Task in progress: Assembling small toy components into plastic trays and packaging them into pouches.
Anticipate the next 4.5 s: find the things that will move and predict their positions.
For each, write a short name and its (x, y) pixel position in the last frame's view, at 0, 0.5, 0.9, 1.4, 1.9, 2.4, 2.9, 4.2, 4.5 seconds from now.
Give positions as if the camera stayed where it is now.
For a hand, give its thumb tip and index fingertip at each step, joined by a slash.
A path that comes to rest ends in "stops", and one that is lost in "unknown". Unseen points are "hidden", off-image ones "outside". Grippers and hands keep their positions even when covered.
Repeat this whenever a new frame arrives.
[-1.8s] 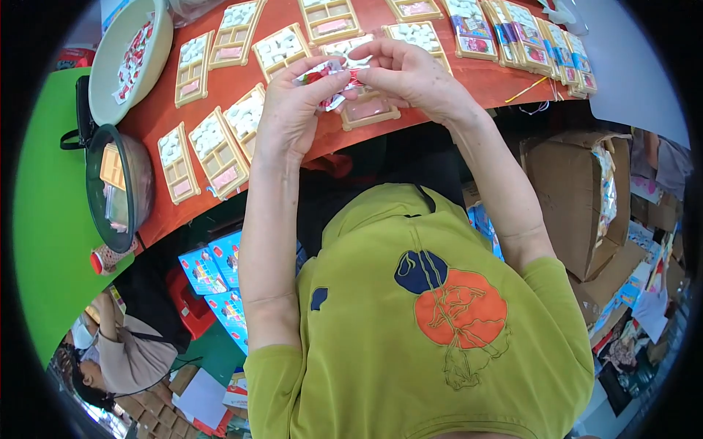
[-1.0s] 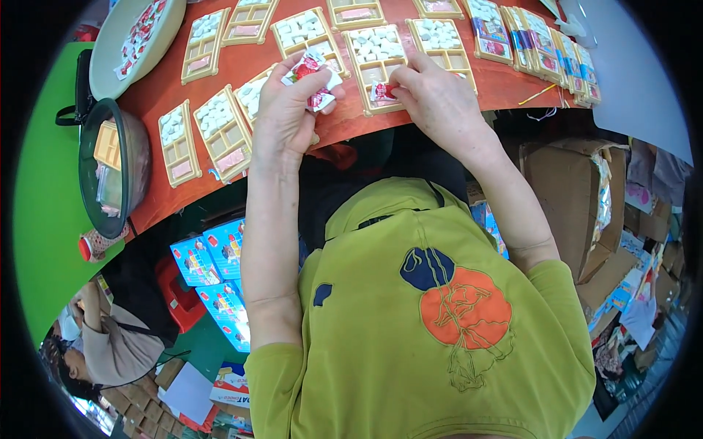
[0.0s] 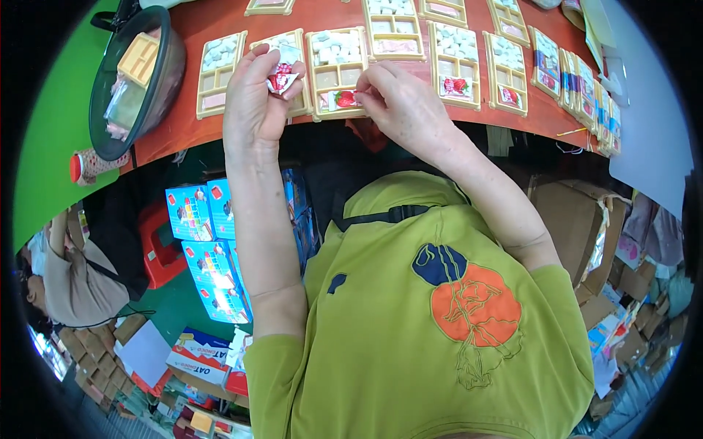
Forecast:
bunch of strawberry sachets: (282, 79) (310, 93) (260, 124) hidden hidden hidden hidden hidden hidden
strawberry sachet: hidden (309, 76) (277, 81) (273, 107) hidden hidden hidden (285, 103) (285, 103)
strawberry sachet: hidden hidden hidden (229, 131) (220, 127) (220, 106) (211, 92) (217, 105) (217, 105)
left hand: (272, 49)/(268, 47) (296, 51)/(293, 46) (258, 80)/(258, 76) (210, 116)/(212, 105) (219, 131)/(208, 112) (211, 112)/(204, 106) (180, 131)/(181, 126) outside outside
right hand: (361, 92)/(369, 84) (309, 63)/(321, 65) (287, 70)/(293, 64) (307, 110)/(291, 104) (284, 110)/(265, 102) (228, 110)/(233, 100) (219, 93)/(223, 86) (400, 76)/(389, 69) (420, 74)/(410, 65)

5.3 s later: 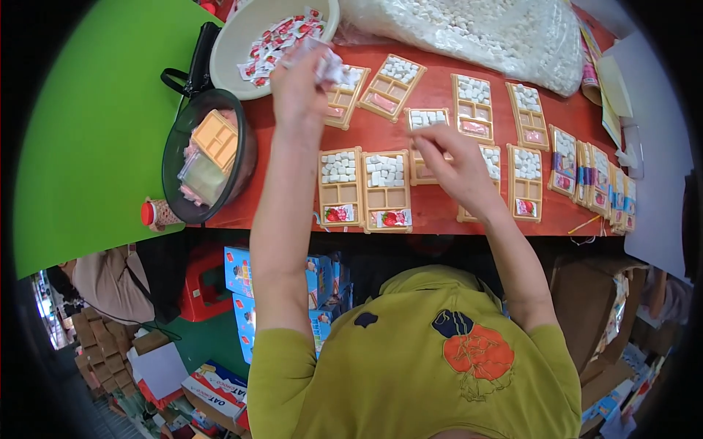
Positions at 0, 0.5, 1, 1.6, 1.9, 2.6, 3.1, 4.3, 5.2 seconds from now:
bunch of strawberry sachets: (321, 64) (354, 121) (348, 136) (311, 146) (309, 172) (319, 159) (352, 142) (364, 117) (399, 129)
strawberry sachet: hidden (375, 134) (365, 153) (351, 109) (322, 112) stops
strawberry sachet: hidden hidden hidden hidden hidden hidden (374, 109) (382, 94) (377, 94)
left hand: (319, 47)/(310, 42) (344, 101)/(352, 98) (347, 116)/(347, 108) (306, 130)/(305, 124) (303, 155)/(299, 150) (312, 144)/(309, 137) (348, 124)/(342, 118) (361, 102)/(356, 97) (405, 107)/(403, 100)
right hand: (419, 147)/(411, 138) (391, 139)/(380, 127) (389, 157)/(377, 150) (360, 110)/(358, 103) (337, 111)/(339, 100) (325, 126)/(315, 118) (380, 101)/(383, 96) (396, 93)/(398, 88) (407, 94)/(411, 96)

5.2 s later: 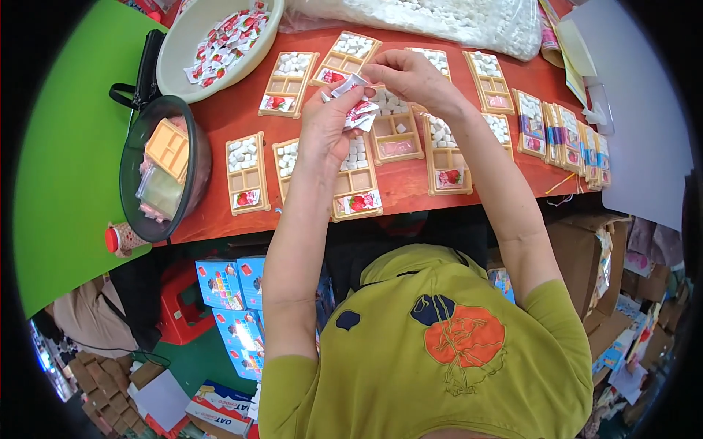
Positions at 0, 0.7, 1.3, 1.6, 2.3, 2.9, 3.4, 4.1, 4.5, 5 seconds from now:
bunch of strawberry sachets: (358, 110) (384, 105) (338, 98) (345, 111) (397, 111) (393, 107) (367, 104) (417, 119) (424, 123) (432, 131)
strawberry sachet: (349, 83) (410, 73) (398, 140) (399, 147) (404, 147) stops
strawberry sachet: hidden hidden hidden hidden hidden (445, 86) (427, 95) (436, 96) stops
strawberry sachet: hidden hidden hidden hidden hidden hidden hidden (477, 90) (499, 99) (489, 99)
left hand: (361, 86)/(359, 80) (393, 77)/(389, 75) (336, 75)/(346, 78) (346, 87)/(348, 87) (406, 87)/(401, 83) (397, 91)/(388, 84) (369, 86)/(363, 82) (425, 102)/(418, 95) (432, 105)/(427, 98) (441, 108)/(437, 105)
right hand: (363, 72)/(367, 75) (423, 76)/(419, 74) (416, 140)/(414, 132) (425, 148)/(407, 139) (427, 110)/(426, 102) (451, 84)/(452, 92) (437, 94)/(443, 90) (490, 88)/(486, 88) (509, 92)/(508, 86) (498, 104)/(495, 94)

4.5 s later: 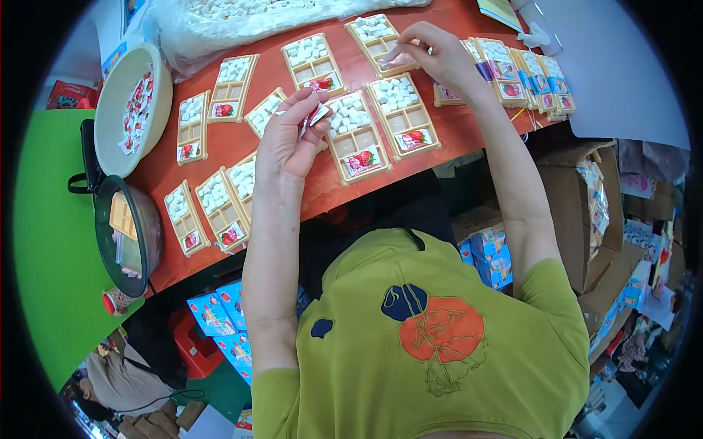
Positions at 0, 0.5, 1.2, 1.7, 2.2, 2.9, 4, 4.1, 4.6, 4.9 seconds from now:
bunch of strawberry sachets: (313, 117) (319, 124) (310, 125) (118, 139) hidden hidden hidden hidden hidden hidden
strawberry sachet: (393, 57) (386, 61) (381, 59) stops
stack of clear plastic lids: (127, 254) (127, 254) (127, 254) (127, 254) (127, 254) (127, 254) (132, 247) (138, 246) (135, 244) (113, 264)
left hand: (311, 97)/(309, 91) (318, 97)/(318, 94) (289, 95)/(306, 93) (88, 135)/(102, 123) (174, 141)/(177, 137) (213, 143)/(205, 143) (117, 237)/(111, 240) (117, 251)/(114, 252) (121, 252)/(116, 244) (102, 278)/(90, 273)
right hand: (404, 44)/(404, 39) (401, 63)/(396, 53) (394, 63)/(384, 53) (424, 102)/(411, 88) (435, 171)/(422, 163) (408, 181)/(388, 172) (365, 184)/(343, 182) (348, 195)/(324, 195) (349, 196)/(324, 196) (314, 211)/(288, 214)

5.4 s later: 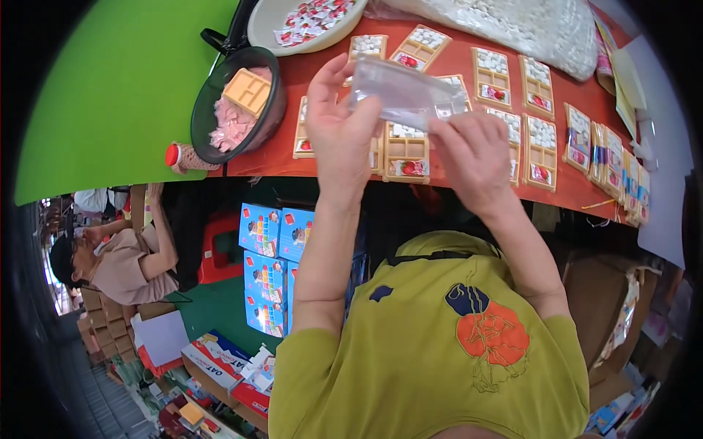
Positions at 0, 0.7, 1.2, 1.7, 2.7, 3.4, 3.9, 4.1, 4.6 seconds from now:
stack of clear plastic lids: (406, 93) (488, 167) (524, 175) (527, 163) (522, 171) (474, 170) (485, 150) (487, 159) (480, 164)
clear plastic lid: hidden hidden hidden (544, 154) (531, 139) (542, 142) (549, 161) stops
beige tray with white pieces: (540, 153) (540, 153) (540, 153) (540, 153) (530, 139) (541, 142) (549, 161) stops
left hand: (376, 97)/(345, 58) (500, 205)/(502, 152) (530, 205)/(527, 157) (534, 171)/(523, 154) (534, 185)/(508, 152) (488, 179)/(470, 152) (500, 169)/(486, 147) (502, 171)/(489, 145) (494, 188)/(491, 157)
right hand: (438, 140)/(435, 124) (485, 212)/(481, 211) (515, 213)/(515, 217) (568, 175)/(565, 168) (527, 150)/(535, 136) (536, 148)/(542, 130) (495, 193)/(493, 185) (495, 194)/(489, 194) (482, 201)/(479, 204)

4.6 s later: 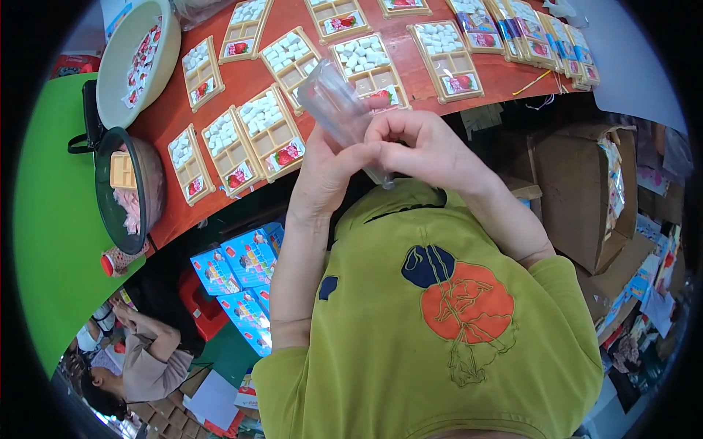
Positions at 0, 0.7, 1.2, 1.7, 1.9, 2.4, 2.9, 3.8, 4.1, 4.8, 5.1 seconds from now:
stack of clear plastic lids: (343, 115) (315, 110) (341, 113) (345, 125) (331, 124) (317, 118) (317, 130) (245, 116) (277, 111) (309, 105) (292, 106)
clear plastic lid: hidden (371, 73) (357, 63) (363, 70) (363, 71) (374, 69) stops
clear plastic lid: hidden hidden hidden hidden hidden hidden hidden (298, 69) (298, 69) (307, 55) (291, 51)
beige tray with white pieces: (370, 75) (370, 75) (357, 66) (364, 72) (364, 74) (375, 71) stops
beige tray with white pieces: (293, 66) (293, 66) (293, 66) (293, 66) (293, 66) (293, 66) (293, 66) (293, 66) (296, 70) (306, 56) (290, 52)
left hand: (370, 137)/(365, 94) (344, 102)/(321, 87) (362, 109)/(340, 87) (355, 115)/(345, 98) (346, 114)/(342, 101) (303, 105)/(341, 95) (311, 128)/(341, 110) (237, 99)/(251, 97) (280, 95)/(281, 90) (315, 92)/(305, 84) (303, 94)/(296, 86)
right hand: (371, 153)/(371, 158) (405, 71)/(395, 61) (366, 74)/(358, 52) (362, 81)/(362, 55) (365, 81)/(360, 50) (354, 94)/(348, 70) (329, 137)/(327, 143) (321, 48)/(312, 44) (314, 51)/(315, 43) (326, 72)/(329, 51) (287, 63)/(288, 37)

